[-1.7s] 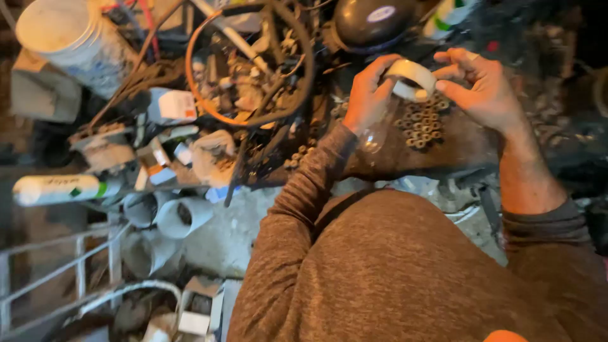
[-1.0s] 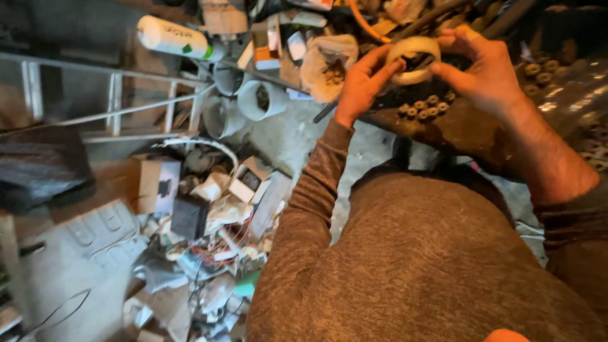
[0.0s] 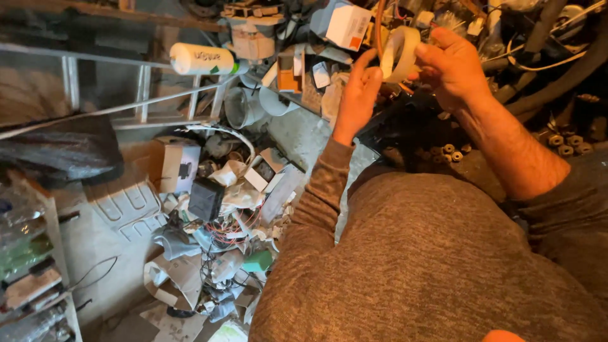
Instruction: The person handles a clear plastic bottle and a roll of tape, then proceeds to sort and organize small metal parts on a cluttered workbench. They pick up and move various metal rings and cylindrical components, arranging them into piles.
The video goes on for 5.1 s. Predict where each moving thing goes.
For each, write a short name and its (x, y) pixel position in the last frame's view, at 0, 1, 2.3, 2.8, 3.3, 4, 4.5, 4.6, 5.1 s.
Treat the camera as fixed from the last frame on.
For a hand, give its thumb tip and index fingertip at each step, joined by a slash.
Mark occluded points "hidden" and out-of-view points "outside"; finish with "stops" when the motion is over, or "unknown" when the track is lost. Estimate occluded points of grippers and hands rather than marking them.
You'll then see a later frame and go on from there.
roll of clear tape: (400, 54) (416, 51) (404, 59) (407, 58) (404, 59) (405, 65) (409, 95) (411, 102) (439, 150)
left hand: (378, 73)/(377, 51) (403, 57)/(417, 48) (411, 75)/(411, 56) (413, 78)/(414, 58) (411, 76)/(411, 58) (406, 84)/(408, 65) (380, 104)/(391, 97) (385, 110)/(397, 104) (404, 153)/(456, 153)
right hand: (420, 47)/(422, 39) (430, 63)/(440, 51) (422, 55)/(427, 47) (426, 49)/(431, 49) (427, 67)/(427, 49) (427, 69)/(433, 43) (465, 81)/(457, 52) (475, 85)/(474, 57) (536, 131)/(548, 95)

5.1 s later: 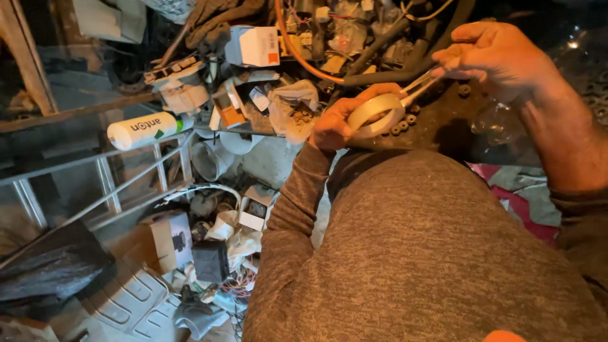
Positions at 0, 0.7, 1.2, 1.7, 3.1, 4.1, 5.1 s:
roll of clear tape: (376, 115) (458, 156) (453, 140) (422, 113) (476, 91) (472, 135) hidden
clear plastic bottle: (505, 112) (505, 112) (505, 112) (522, 110) (486, 115) (492, 136) (493, 129)
left hand: (345, 131)/(394, 112) (438, 167)/(449, 171) (442, 146)/(448, 153) (423, 127)/(434, 122) (478, 111)/(479, 103) (456, 156)/(492, 124) (466, 142)/(495, 133)
right hand: (457, 63)/(454, 30) (523, 117)/(519, 85) (559, 101)/(566, 97) (573, 88)/(581, 87) (531, 126)/(549, 113) (502, 156)/(519, 144) (513, 145)/(538, 125)

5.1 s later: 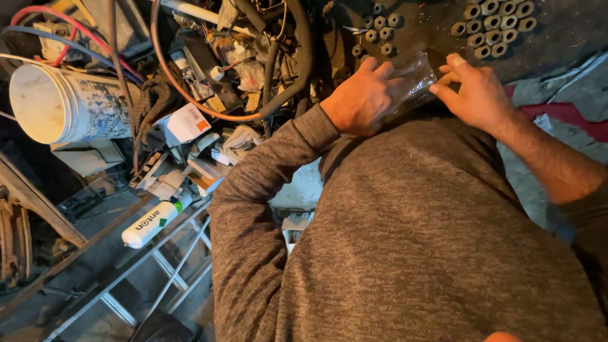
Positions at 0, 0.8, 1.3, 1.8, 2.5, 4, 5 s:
roll of clear tape: hidden hidden hidden hidden (371, 88) (380, 100) (379, 99)
clear plastic bottle: (407, 85) (405, 87) (406, 85) (404, 89) (393, 96) (399, 96) (399, 95)
left hand: (375, 116)/(397, 93) (388, 116)/(389, 100) (392, 112)/(394, 95) (393, 128)/(390, 95) (367, 98)/(374, 79) (377, 107)/(380, 91) (374, 109)/(382, 91)
right hand: (434, 89)/(447, 58) (420, 93)/(431, 61) (416, 77)/(439, 30) (422, 65)/(432, 59) (413, 84)/(419, 78) (397, 71)/(396, 47) (415, 71)/(409, 58)

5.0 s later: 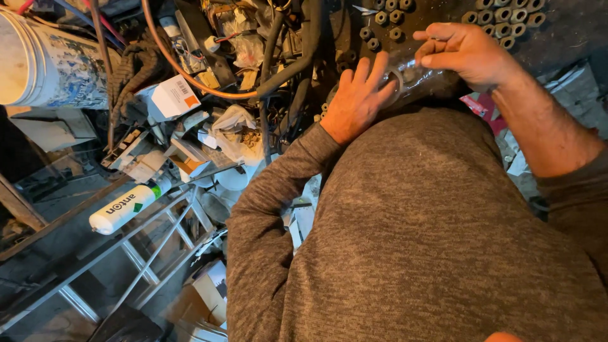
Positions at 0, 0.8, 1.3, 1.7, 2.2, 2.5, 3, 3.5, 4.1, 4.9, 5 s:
roll of clear tape: (389, 85) (381, 88) (367, 101) (358, 88) (339, 77) (342, 80) (344, 81) (345, 83) (335, 96) (345, 116) (350, 116)
clear plastic bottle: (409, 84) (400, 85) (394, 97) (386, 100) (377, 98) (378, 96) (378, 97) (378, 99) (372, 101) (385, 98) (390, 93)
left hand: (383, 96)/(393, 77) (387, 117)/(377, 97) (361, 117)/(355, 106) (337, 104)/(347, 89) (328, 76)/(331, 67) (333, 74)/(337, 70) (338, 75)/(342, 69) (341, 75)/(345, 70) (334, 88)/(324, 85) (349, 122)/(360, 99) (351, 121)/(366, 100)
right hand: (427, 60)/(421, 46) (427, 73)/(411, 57) (419, 95)/(401, 83) (415, 90)/(402, 84) (418, 74)/(408, 71) (419, 72)/(409, 70) (418, 78)/(406, 72) (398, 84)/(425, 47) (406, 79)/(428, 33) (410, 72)/(424, 31) (409, 65)/(417, 35)

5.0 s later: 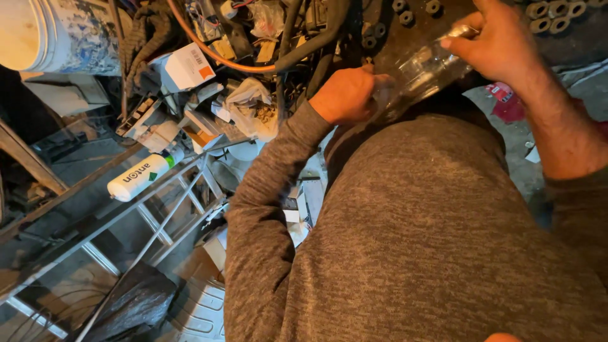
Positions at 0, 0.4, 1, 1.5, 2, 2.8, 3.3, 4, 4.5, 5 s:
roll of clear tape: (373, 98) (382, 91) (385, 90) (385, 91) (388, 85) (378, 88) (378, 90) (382, 88) stops
clear plastic bottle: (420, 74) (422, 72) (438, 62) (441, 59) (441, 56) (436, 58) (436, 52) (439, 52) (433, 51) (435, 48)
black-handled scissors: hidden hidden hidden hidden hidden (490, 163) (467, 135) (454, 99) (460, 134) (454, 94)
left hand: (374, 103)/(393, 81) (384, 89)/(386, 81) (388, 84)/(392, 58) (388, 82)/(391, 61) (386, 75)/(390, 51) (378, 77)/(386, 53) (378, 76)/(382, 52) (381, 75)/(383, 54) (381, 68)/(383, 54) (381, 69)/(383, 54)
right hand: (445, 43)/(459, 8) (445, 43)/outside outside outside unknown

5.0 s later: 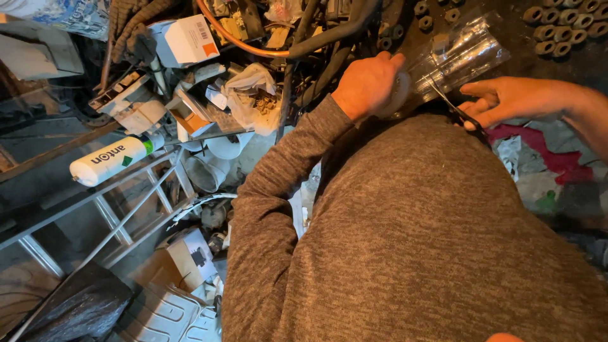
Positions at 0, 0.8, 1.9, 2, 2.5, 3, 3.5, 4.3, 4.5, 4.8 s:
clear plastic bottle: (448, 61) (443, 61) (447, 63) (447, 62) (436, 69) (432, 75) (437, 71) stops
black-handled scissors: (456, 109) (441, 101) hidden hidden hidden hidden hidden hidden hidden hidden
left hand: (392, 76)/(397, 61) (391, 75)/(394, 64) (390, 88)/(399, 68) (389, 86)/(400, 67) (391, 87)/(404, 67) (391, 92)/(401, 72) stops
right hand: (469, 126)/(465, 87) (448, 107)/(448, 108) (538, 56)/(552, 32) (541, 40)/(557, 15) (445, 18)/outside (436, 65)/(428, 55) (420, 91)/(418, 69) (449, 95)/(480, 26) (448, 110)/(455, 72) (455, 89)/(455, 61)

